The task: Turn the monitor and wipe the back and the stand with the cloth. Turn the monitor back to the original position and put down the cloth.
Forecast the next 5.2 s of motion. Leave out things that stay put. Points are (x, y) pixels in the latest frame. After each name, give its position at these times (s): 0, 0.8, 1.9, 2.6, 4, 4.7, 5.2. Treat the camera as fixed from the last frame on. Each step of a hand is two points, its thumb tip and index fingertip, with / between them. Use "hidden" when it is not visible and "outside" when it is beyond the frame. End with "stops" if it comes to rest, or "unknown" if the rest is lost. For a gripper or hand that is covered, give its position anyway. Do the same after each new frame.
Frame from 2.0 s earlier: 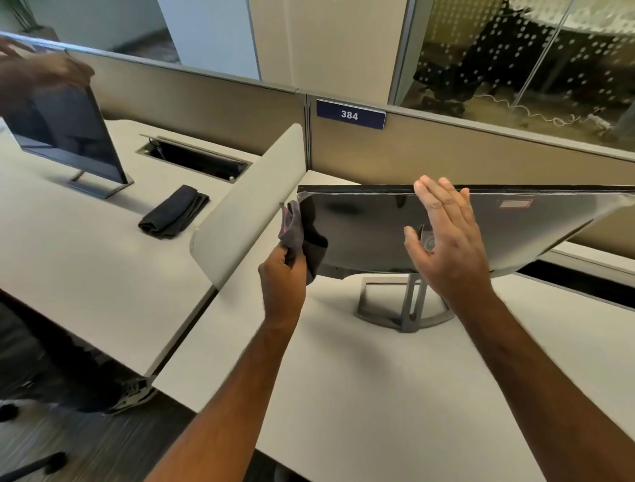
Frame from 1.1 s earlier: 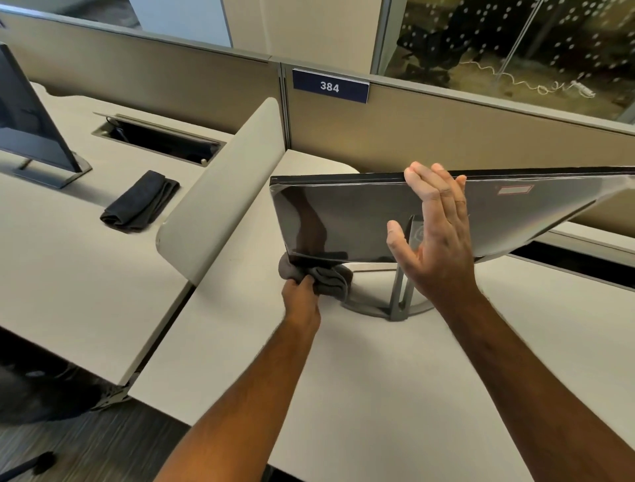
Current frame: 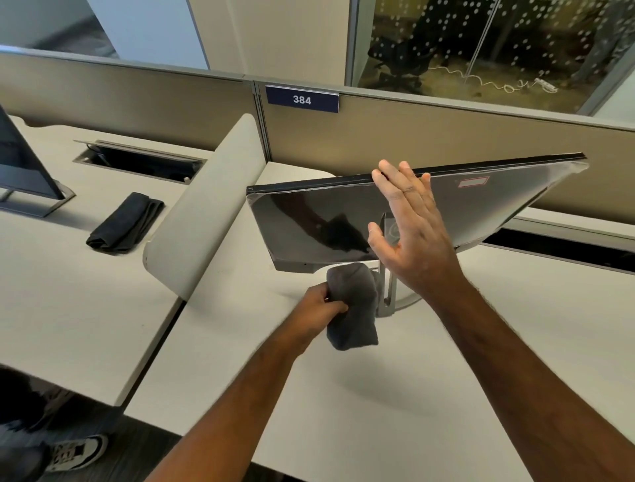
black computer monitor on a silver stand: (395, 218) (399, 223) (384, 215) (376, 217) (395, 232) (413, 236) (401, 230)
gray cleaning cloth with pink lining: (352, 304) (374, 310) (444, 207) (416, 187) (477, 220) (592, 271) (590, 285)
left hand: (344, 305)/(344, 294) (357, 298)/(353, 277) (256, 202)/(255, 188) (317, 276)/(314, 251) (516, 289)/(491, 244) (599, 248)/(545, 218) (616, 206)/(560, 185)
right hand: (375, 225)/(381, 178) (366, 317)/(379, 285) (448, 212)/(469, 191) (422, 186)/(418, 167) (467, 241)/(464, 216) (579, 282)/(632, 258) (575, 292)/(623, 280)

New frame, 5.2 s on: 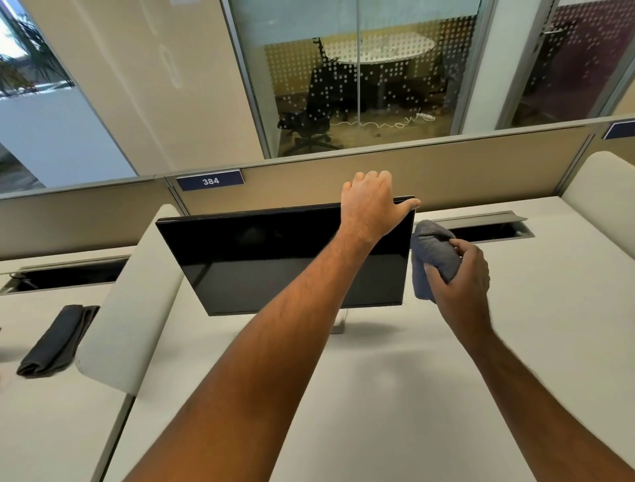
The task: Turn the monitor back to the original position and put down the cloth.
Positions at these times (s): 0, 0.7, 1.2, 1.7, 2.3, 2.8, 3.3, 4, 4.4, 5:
gray cleaning cloth with pink lining: (434, 256) (412, 230) (367, 215) (235, 235) (175, 246) (242, 325) (251, 347) (343, 344) (381, 360) (451, 372)
left hand: (418, 199)/(384, 195) (225, 201)/(216, 195) (148, 232)/(162, 221) (148, 247)/(154, 229) (148, 261)/(156, 237) (159, 277)/(158, 253) (233, 341)/(243, 343) (316, 344)/(313, 338) (373, 373)/(363, 347) (433, 383)/(428, 376)
right hand: (427, 265)/(450, 246) (412, 237)/(431, 217) (362, 209)/(381, 188) (233, 229)/(244, 204) (182, 257)/(175, 228) (250, 330)/(242, 311) (248, 344)/(266, 312) (337, 339)/(342, 319) (375, 350)/(369, 335) (462, 343)/(454, 340)

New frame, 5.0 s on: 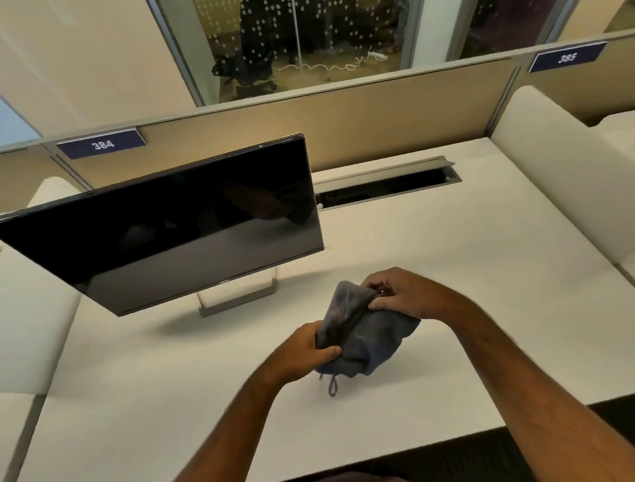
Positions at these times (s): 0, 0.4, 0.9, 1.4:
gray cleaning cloth with pink lining: (361, 330) (421, 245) (432, 294) (426, 293)
left hand: (345, 341)/(344, 334) (390, 253)/(399, 243) (397, 290)/(406, 285) (422, 314)/(413, 277)
right hand: (370, 301)/(363, 299) (452, 242)/(438, 238) (463, 324)/(450, 318) (433, 315)/(446, 295)

